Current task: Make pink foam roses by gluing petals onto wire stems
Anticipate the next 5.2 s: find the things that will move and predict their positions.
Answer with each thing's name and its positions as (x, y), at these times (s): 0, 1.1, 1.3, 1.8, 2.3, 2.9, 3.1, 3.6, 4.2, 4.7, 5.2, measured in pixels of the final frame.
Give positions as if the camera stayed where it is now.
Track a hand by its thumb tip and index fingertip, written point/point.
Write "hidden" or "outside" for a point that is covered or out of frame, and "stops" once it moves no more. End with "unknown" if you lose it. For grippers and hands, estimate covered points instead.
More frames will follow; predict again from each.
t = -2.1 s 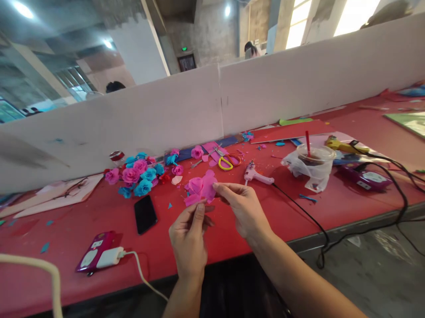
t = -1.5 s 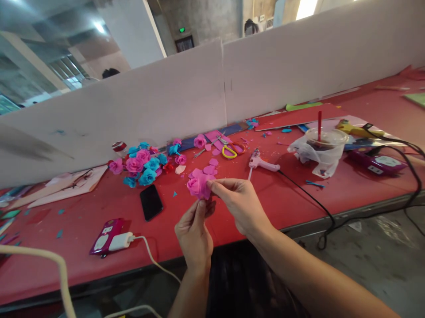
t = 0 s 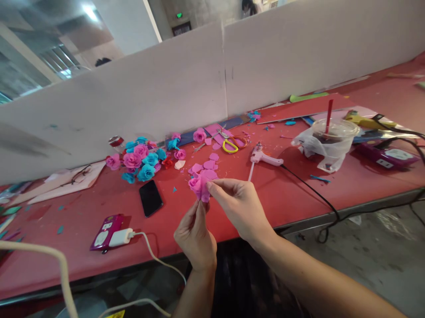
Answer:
pink foam rose on wire stem: (197, 185) (216, 191) (219, 191) (228, 187) (224, 192) (224, 187) (222, 189) (220, 193) (221, 201) (221, 195) (222, 184)
left hand: (201, 202)/(199, 199) (218, 210)/(213, 205) (221, 210)/(218, 205) (226, 209)/(223, 200) (216, 201)/(216, 198) (223, 201)/(219, 196) (220, 201)/(217, 196) (221, 208)/(219, 199) (223, 217)/(224, 207) (226, 211)/(226, 200) (230, 203)/(227, 192)
right hand: (210, 186)/(200, 188) (216, 205)/(217, 197) (218, 204)/(216, 198) (230, 196)/(225, 196) (228, 201)/(227, 205) (228, 202)/(224, 201) (225, 206)/(220, 200) (224, 212)/(219, 210) (227, 219)/(219, 215) (226, 213)/(222, 212) (224, 196)/(225, 202)

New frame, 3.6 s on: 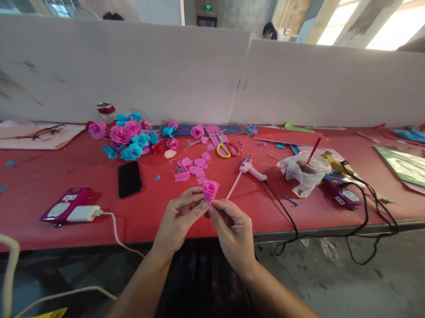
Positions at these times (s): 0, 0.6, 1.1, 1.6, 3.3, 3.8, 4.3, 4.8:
pink foam rose on wire stem: (210, 192) (208, 199) (209, 194) (210, 184) (206, 179) (206, 179) (203, 179) (202, 176)
left hand: (206, 206)/(207, 196) (206, 214)/(209, 206) (210, 210)/(212, 200) (213, 203)/(213, 193) (202, 192)/(201, 187) (202, 191)/(201, 187) (199, 191)/(199, 187) (199, 193)/(197, 187)
right hand: (209, 211)/(205, 207) (209, 217)/(203, 212) (210, 211)/(206, 209) (209, 195)/(208, 201) unknown

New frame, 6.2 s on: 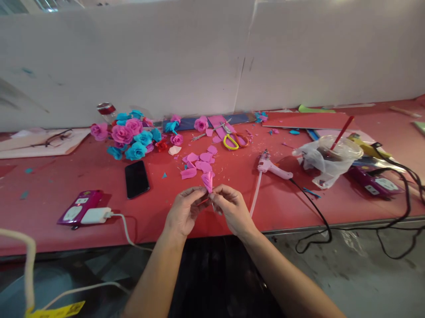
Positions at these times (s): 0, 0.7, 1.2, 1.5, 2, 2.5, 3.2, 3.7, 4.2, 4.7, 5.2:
pink foam rose on wire stem: (208, 181) (206, 182) (204, 183) (205, 183) (214, 180) (202, 187) (155, 184) (157, 169) (166, 158) (149, 164) (184, 159)
pink foam petal: hidden hidden hidden hidden hidden hidden hidden hidden (185, 164) (175, 172) (202, 174)
left hand: (205, 190)/(205, 192) (206, 192)/(203, 191) (203, 190)/(202, 188) (207, 191)/(203, 191) (216, 203)/(214, 196) (198, 209)/(200, 212) (160, 199)/(161, 199) (169, 183)/(166, 180) (185, 166)/(180, 169) (175, 170)/(170, 173) (204, 182)/(199, 178)
right hand: (212, 194)/(212, 199) (212, 200)/(210, 204) (210, 200)/(210, 204) (211, 200)/(211, 204) (217, 198)/(212, 199) (202, 205)/(196, 208) (213, 151)/(207, 150) (187, 171)/(184, 170) (186, 163)/(188, 167) (194, 158)/(192, 160) (206, 185)/(208, 186)

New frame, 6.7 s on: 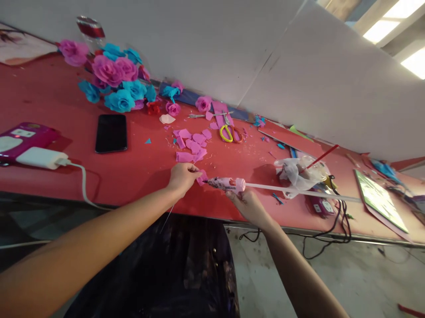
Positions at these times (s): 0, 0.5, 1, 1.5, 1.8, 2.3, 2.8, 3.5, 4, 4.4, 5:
pink foam rose on wire stem: hidden hidden hidden hidden hidden hidden (192, 154) (172, 159) (195, 104) (188, 91) (176, 97)
pink foam petal: (202, 177) (200, 176) (201, 176) (202, 178) (197, 176) (196, 176) (202, 179) (203, 170) (220, 106) (212, 93) (192, 91)
pink hot glue gun: (226, 184) (224, 184) (228, 182) (238, 178) (249, 162) (251, 167) stops
left hand: (203, 174)/(201, 174) (201, 178)/(201, 175) (199, 179)/(201, 175) (199, 178)/(200, 175) (197, 176)/(195, 174) (194, 178)/(195, 175) (196, 173)/(194, 172) (172, 191)/(172, 182) (199, 117)/(199, 118) (201, 104)/(200, 108) (193, 107)/(189, 116)
right hand: (226, 192)/(223, 192) (223, 192)/(224, 199) (226, 189)/(219, 182) (237, 182)/(230, 175) (256, 170)/(254, 163) (195, 185)/(196, 174) (207, 175)/(202, 176) (214, 159)/(203, 166) (225, 99)/(219, 109) (223, 85)/(213, 94) (201, 87)/(193, 92)

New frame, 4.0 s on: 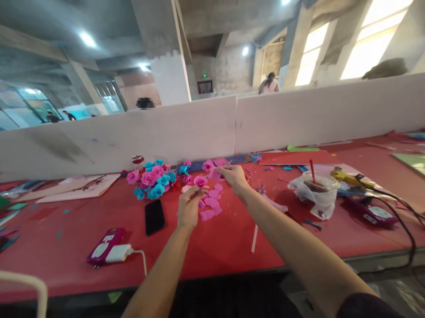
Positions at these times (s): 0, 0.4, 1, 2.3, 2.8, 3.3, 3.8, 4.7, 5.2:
pink foam rose on wire stem: (200, 182) (195, 173) (189, 178) (195, 174) (199, 175) (202, 175) (208, 177) (212, 178) (212, 176)
pink foam petal: (215, 173) (208, 167) (197, 172) (200, 169) hidden hidden hidden hidden hidden
left hand: (204, 188)/(205, 188) (204, 176)/(204, 178) (200, 179)/(200, 184) (200, 180)/(200, 180) (199, 181)/(199, 184) (201, 184)/(201, 183) (203, 185)/(206, 185) (207, 186)/(210, 186) (208, 184)/(211, 187)
right hand: (216, 169)/(216, 174) (212, 161)/(209, 166) (201, 168)/(198, 171) (202, 167)/(198, 172) (205, 175)/(202, 171) (201, 178)/(202, 175) (203, 181)/(204, 183) (206, 183)/(204, 182) (209, 182)/(208, 183)

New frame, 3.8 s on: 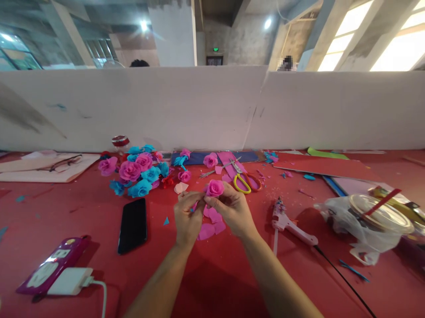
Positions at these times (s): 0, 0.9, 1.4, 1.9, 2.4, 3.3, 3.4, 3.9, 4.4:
pink foam rose on wire stem: (214, 189) (221, 191) (222, 189) (228, 188) (230, 185) (231, 183) (231, 182) (233, 184) (228, 189)
left hand: (206, 197)/(210, 199) (212, 201)/(216, 201) (214, 199)/(217, 203) (217, 199)/(219, 197) (218, 200)/(220, 198) (215, 196)/(213, 190) (217, 195)/(218, 195) (217, 203)/(219, 196) (213, 203)/(216, 199)
right hand: (207, 197)/(209, 199) (212, 201)/(209, 196) (217, 199)/(215, 200) (225, 199)/(223, 204) (224, 197)/(223, 201) (225, 193)/(222, 198) (226, 192)/(224, 197) (227, 193)/(225, 198) (220, 196)/(217, 195)

